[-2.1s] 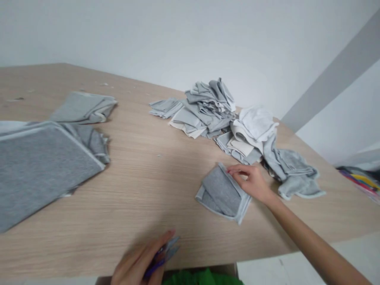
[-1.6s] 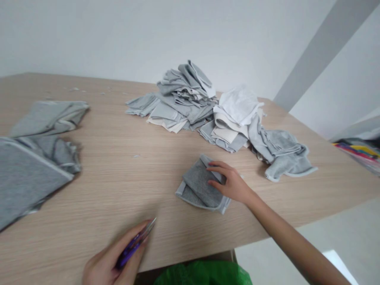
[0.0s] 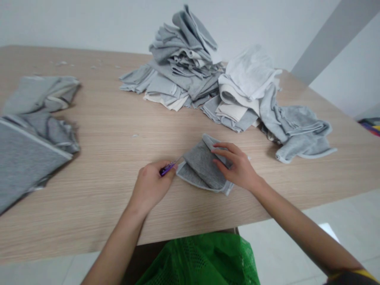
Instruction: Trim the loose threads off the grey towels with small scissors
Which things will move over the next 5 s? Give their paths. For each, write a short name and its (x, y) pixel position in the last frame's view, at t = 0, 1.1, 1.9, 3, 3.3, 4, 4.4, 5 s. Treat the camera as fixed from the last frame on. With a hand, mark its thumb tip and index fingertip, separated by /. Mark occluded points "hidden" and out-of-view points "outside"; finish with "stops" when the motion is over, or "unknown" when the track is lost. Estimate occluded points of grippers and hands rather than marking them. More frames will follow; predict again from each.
purple thread snips: (169, 168) (161, 167) hidden (164, 175) (157, 184) (163, 188) (165, 186) (164, 185)
grey towel with pale edging: (205, 166) (213, 170) (210, 169) (208, 168) (207, 166) stops
right hand: (217, 161)/(210, 154) (179, 165)/(177, 166) (179, 166)/(177, 166) (182, 171)/(175, 167) stops

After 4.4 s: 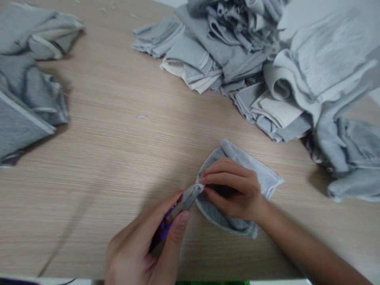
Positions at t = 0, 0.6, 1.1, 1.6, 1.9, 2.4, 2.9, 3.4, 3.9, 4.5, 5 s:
purple thread snips: (176, 213) (175, 212) (177, 212) (175, 215) (167, 218) (167, 217) (168, 217) (168, 217) (173, 216) (173, 218) (166, 218)

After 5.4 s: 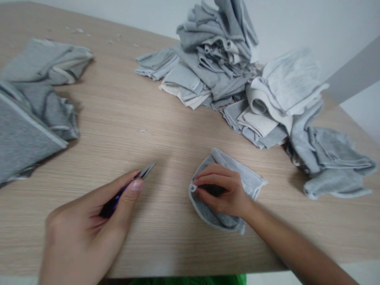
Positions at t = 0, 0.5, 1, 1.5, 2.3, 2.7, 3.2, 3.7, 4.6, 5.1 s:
purple thread snips: (167, 214) (170, 212) (168, 211) (168, 213) (167, 213) (165, 214) (151, 205) (176, 185) (129, 156) (141, 190)

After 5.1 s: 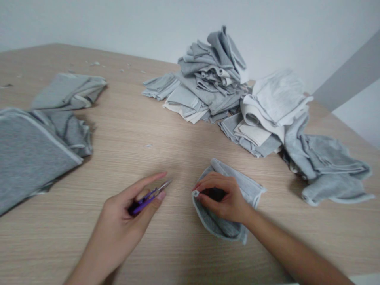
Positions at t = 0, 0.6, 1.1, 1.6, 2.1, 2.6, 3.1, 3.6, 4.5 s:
purple thread snips: (148, 199) (162, 205) (162, 205) (157, 205) (154, 207) stops
grey towel with pale edging: (226, 201) (227, 201) (227, 201) (225, 204) (216, 210) (217, 199) (213, 202) (215, 203) (205, 209)
left hand: (166, 192)/(165, 176) (173, 202)/(176, 190) (173, 203)/(175, 190) (169, 202)/(171, 191) (165, 204)/(170, 191) (160, 204)/(168, 191) stops
right hand: (198, 197)/(196, 196) (198, 197)/(196, 194) (197, 197)/(195, 195) (194, 200)/(191, 198) (209, 193)/(195, 192) (229, 183)/(225, 172) (227, 188)/(223, 183) (219, 199)/(214, 193) (214, 191)/(208, 167)

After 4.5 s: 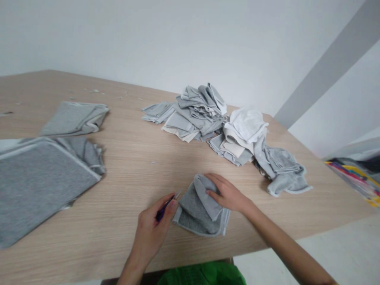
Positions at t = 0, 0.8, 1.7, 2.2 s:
grey towel with pale edging: (203, 207) (210, 195) (208, 209) (207, 201)
left hand: (175, 203)/(175, 196) (175, 202)/(175, 195) (176, 202)/(177, 195) (192, 217)/(183, 196)
right hand: (209, 193)/(203, 175) (217, 180)/(212, 174) (208, 196)/(203, 189) (213, 188)/(205, 185)

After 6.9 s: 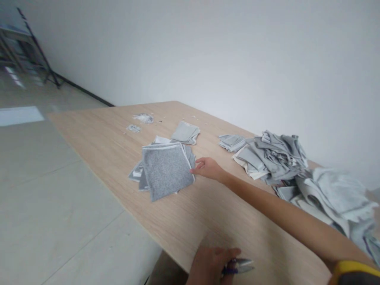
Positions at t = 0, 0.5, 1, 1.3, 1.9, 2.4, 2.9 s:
purple thread snips: (237, 267) (240, 271) (238, 269) (237, 266) (221, 271) (203, 258) (228, 226)
grey towel with pale edging: (167, 169) (169, 169) (165, 168) (187, 149) (326, 240) (282, 266) (270, 264)
left hand: (230, 275)/(240, 255) (239, 282)/(243, 259) (236, 277)/(243, 257) (229, 276)/(240, 257) (213, 269)/(224, 256) (208, 259)/(209, 242) (240, 229)/(233, 218)
right hand: (192, 172)/(196, 165) (186, 166)/(188, 168) (188, 157)/(188, 162) (196, 128)/(191, 133) (317, 167)/(298, 166) (300, 247)/(290, 237) (251, 226)/(250, 211)

